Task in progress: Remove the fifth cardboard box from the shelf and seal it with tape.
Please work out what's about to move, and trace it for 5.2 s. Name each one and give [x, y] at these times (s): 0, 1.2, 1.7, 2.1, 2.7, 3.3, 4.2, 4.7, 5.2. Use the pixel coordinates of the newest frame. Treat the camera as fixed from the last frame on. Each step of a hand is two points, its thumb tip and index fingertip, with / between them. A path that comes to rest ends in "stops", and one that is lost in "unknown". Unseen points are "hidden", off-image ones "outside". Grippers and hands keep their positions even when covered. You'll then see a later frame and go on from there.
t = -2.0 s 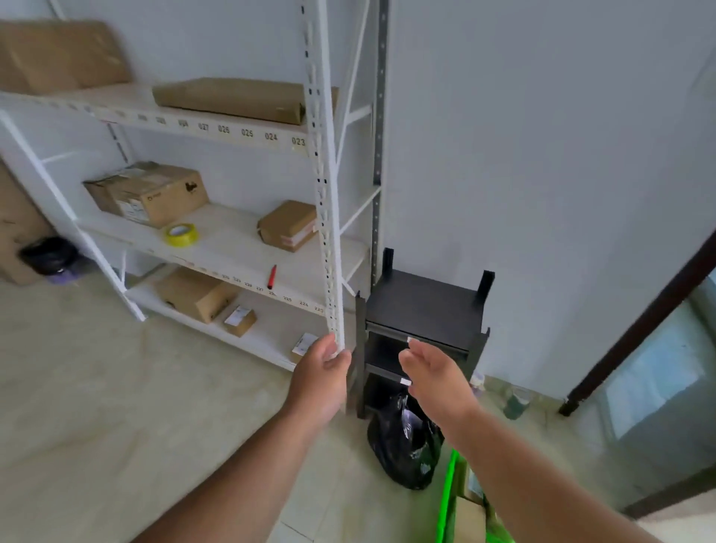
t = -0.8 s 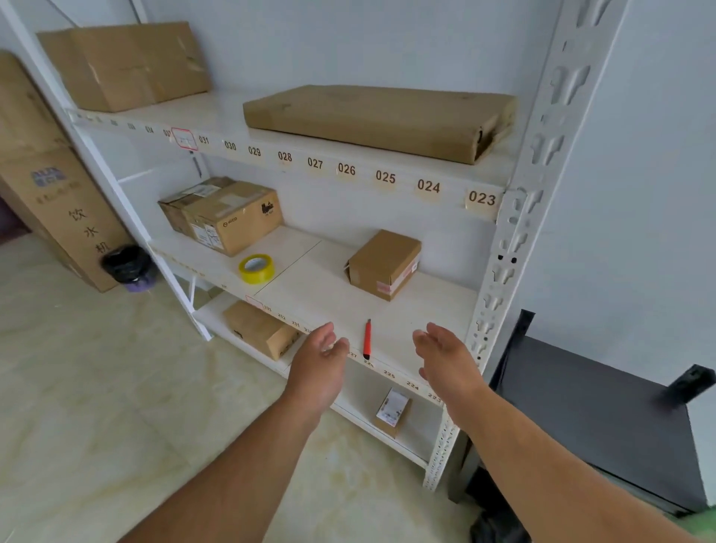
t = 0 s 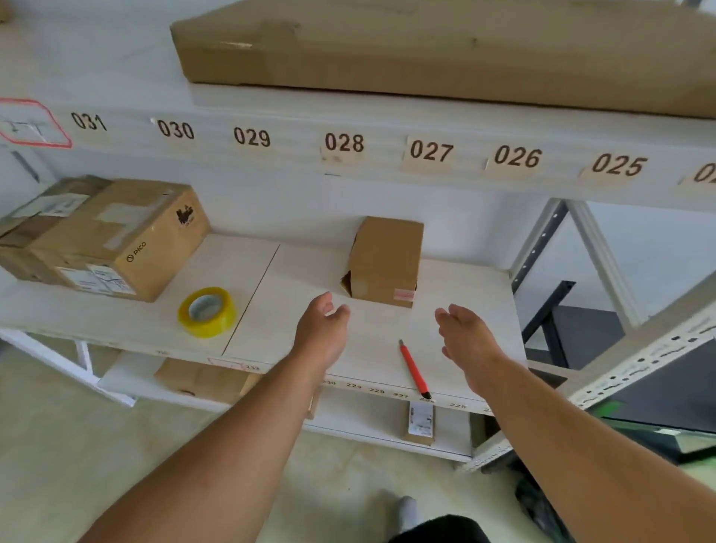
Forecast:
small cardboard box: [385, 261] [350, 287] [351, 305] [358, 311] [351, 328] [356, 328] stops
left hand: [344, 304]/[330, 292] [356, 304]/[361, 274] [364, 333]/[379, 319] [348, 321]/[348, 301] [334, 340]/[340, 326] [341, 331]/[347, 315] [345, 329]/[323, 295] [345, 325]/[325, 290] [343, 323]/[322, 289]
right hand: [439, 317]/[443, 316] [376, 332]/[375, 334] [392, 316]/[384, 329] [366, 324]/[377, 299] [356, 347]/[370, 329] [359, 319]/[371, 303] [358, 316]/[382, 296] stops

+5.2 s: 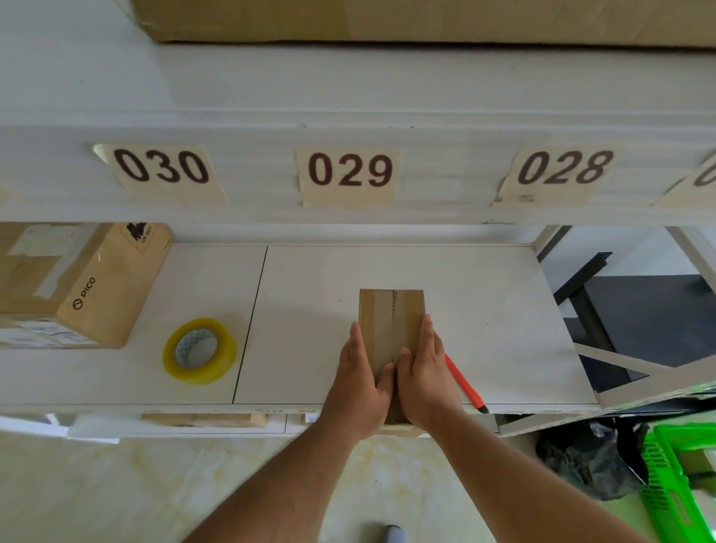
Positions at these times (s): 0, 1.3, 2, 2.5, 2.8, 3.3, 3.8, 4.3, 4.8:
left hand: [392, 359]/[354, 317] [394, 357]/[357, 316] [381, 351]/[352, 318] [385, 357]/[356, 331] [434, 371]/[354, 328] [441, 382]/[358, 329] [408, 351]/[381, 328] [396, 345]/[364, 312] [396, 346]/[364, 311]
right hand: [408, 344]/[429, 311] [408, 344]/[426, 309] [410, 345]/[422, 317] [420, 350]/[414, 322] [417, 336]/[408, 333] [374, 315]/[419, 298] [408, 334]/[414, 329] [432, 336]/[435, 319] [432, 339]/[434, 317]

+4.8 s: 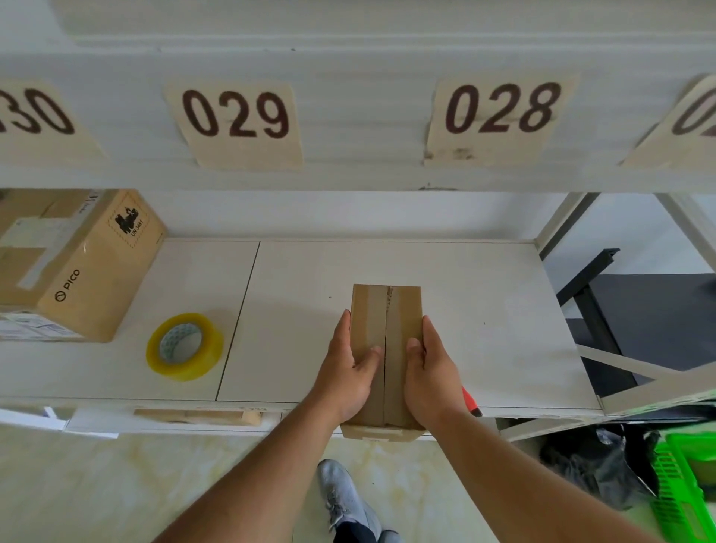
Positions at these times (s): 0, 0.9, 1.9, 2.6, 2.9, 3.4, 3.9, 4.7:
small cardboard box: [386, 358] [389, 352] [393, 326] stops
yellow tape roll: [185, 346] [185, 346] [185, 346] [112, 369] [67, 430] [41, 503] outside outside
left hand: [379, 344]/[348, 306] [388, 336]/[354, 285] [146, 401]/[140, 369] [58, 404]/[66, 374] [15, 495]/[21, 356] outside/[32, 459] [182, 493]/[198, 480] [422, 343]/[440, 355]
right hand: [418, 337]/[422, 314] [405, 325]/[416, 288] [191, 377]/[194, 347] [96, 378]/[130, 389] [73, 358]/[108, 392] [83, 443]/[64, 423] outside/[193, 508] outside/[564, 456]

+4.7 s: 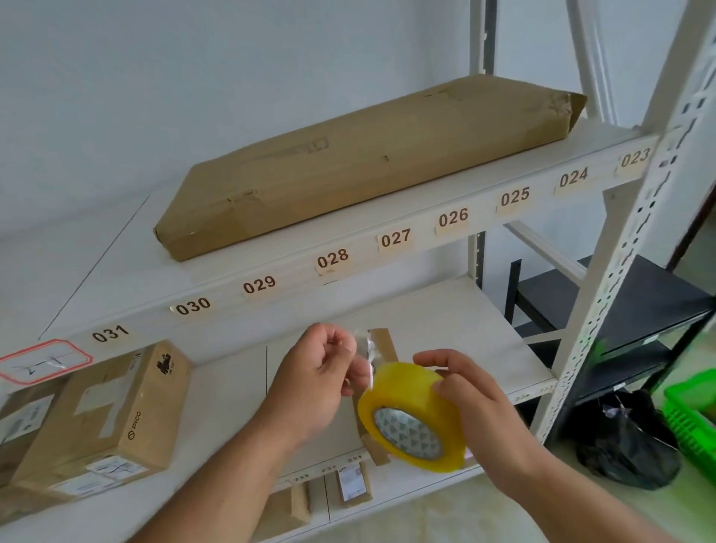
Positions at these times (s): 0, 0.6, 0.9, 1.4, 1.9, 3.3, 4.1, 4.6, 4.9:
yellow tape roll: [412, 416] [441, 435] [416, 445] [390, 431] [408, 445] [422, 503] [406, 479] [410, 488] [414, 491]
left hand: [347, 338]/[356, 341] [378, 372]/[382, 372] [413, 373]/[400, 382] [390, 365]/[383, 371] [364, 376]/[367, 373] [340, 298]/[340, 310] [356, 322]/[361, 327] [354, 318]/[361, 332] [353, 315]/[360, 331]
right hand: [442, 385]/[413, 361] [457, 381]/[430, 377] [429, 373]/[418, 376] [389, 455]/[400, 446] [422, 415]/[413, 427] [398, 434]/[409, 434] [400, 440]/[397, 451] [397, 430]/[398, 445] [397, 427]/[400, 443]

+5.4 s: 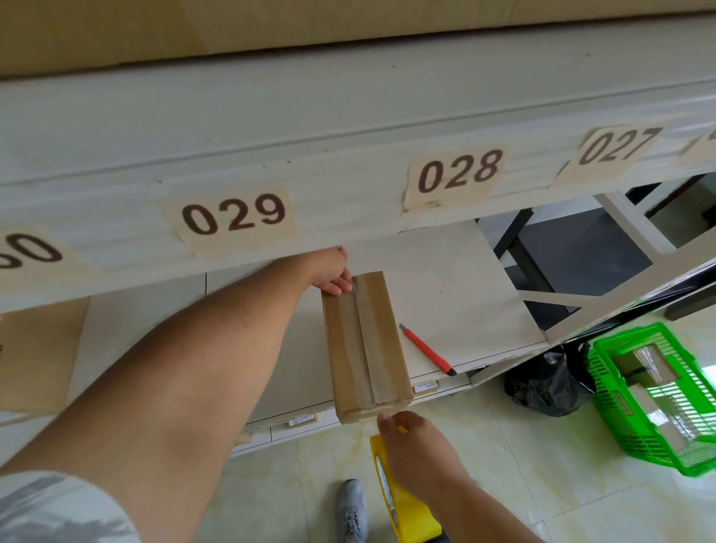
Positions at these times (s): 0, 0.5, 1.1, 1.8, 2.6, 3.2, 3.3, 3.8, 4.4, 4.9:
yellow tape roll: [404, 493] [393, 473] [401, 477] [404, 476] [409, 439] [403, 418] [405, 411] [402, 405] [392, 410] [392, 408]
left hand: [343, 259]/[348, 276] [339, 273]/[345, 278] [340, 270]/[329, 274] [355, 280]/[351, 268] [354, 386]/[382, 366] [357, 382]/[352, 365] [378, 398]/[367, 391] [406, 380]/[381, 366] [383, 371]/[378, 366] [383, 368]/[388, 364]
right hand: [386, 408]/[384, 423] [383, 402]/[381, 413] [382, 400]/[380, 408] [384, 399]/[381, 404] [387, 374]/[401, 385] [397, 393]/[396, 407] [396, 382]/[396, 397] [395, 353]/[396, 308] [383, 359]/[376, 312] [428, 356]/[437, 347]

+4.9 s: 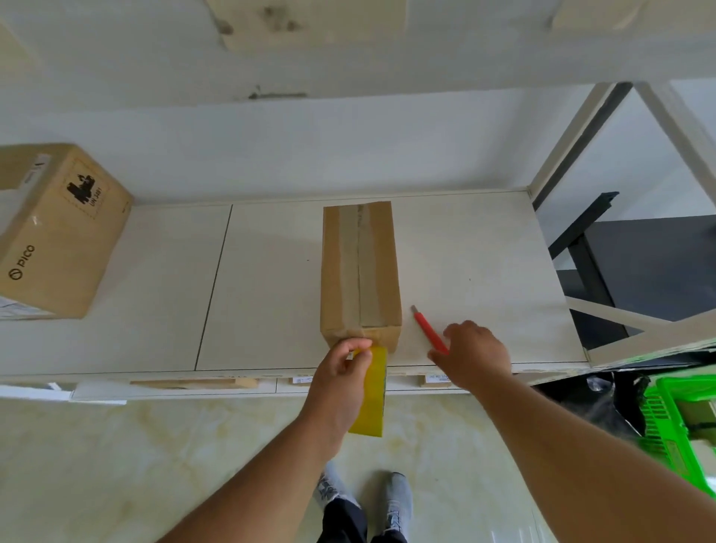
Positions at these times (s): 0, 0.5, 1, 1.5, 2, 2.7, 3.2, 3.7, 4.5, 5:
yellow tape roll: [369, 392] [372, 400] [371, 404] [371, 406] [367, 406] [361, 408] [318, 447] [298, 459] hidden hidden
red utility knife: [431, 333] [459, 318] [405, 354] [393, 348] [439, 351] [450, 336] [458, 327] stops
left hand: [370, 347]/[376, 344] [370, 347]/[369, 347] [375, 343]/[371, 350] [373, 346]/[371, 354] [370, 349]/[366, 354] [366, 342]/[367, 352] [330, 378]/[332, 384] [285, 386]/[289, 374] unknown
right hand: [433, 346]/[447, 340] [480, 339]/[481, 341] [426, 361]/[428, 359] [420, 368]/[419, 362] [462, 372]/[469, 374] [353, 339]/[359, 303] [342, 334]/[366, 312] [357, 355]/[360, 345] unknown

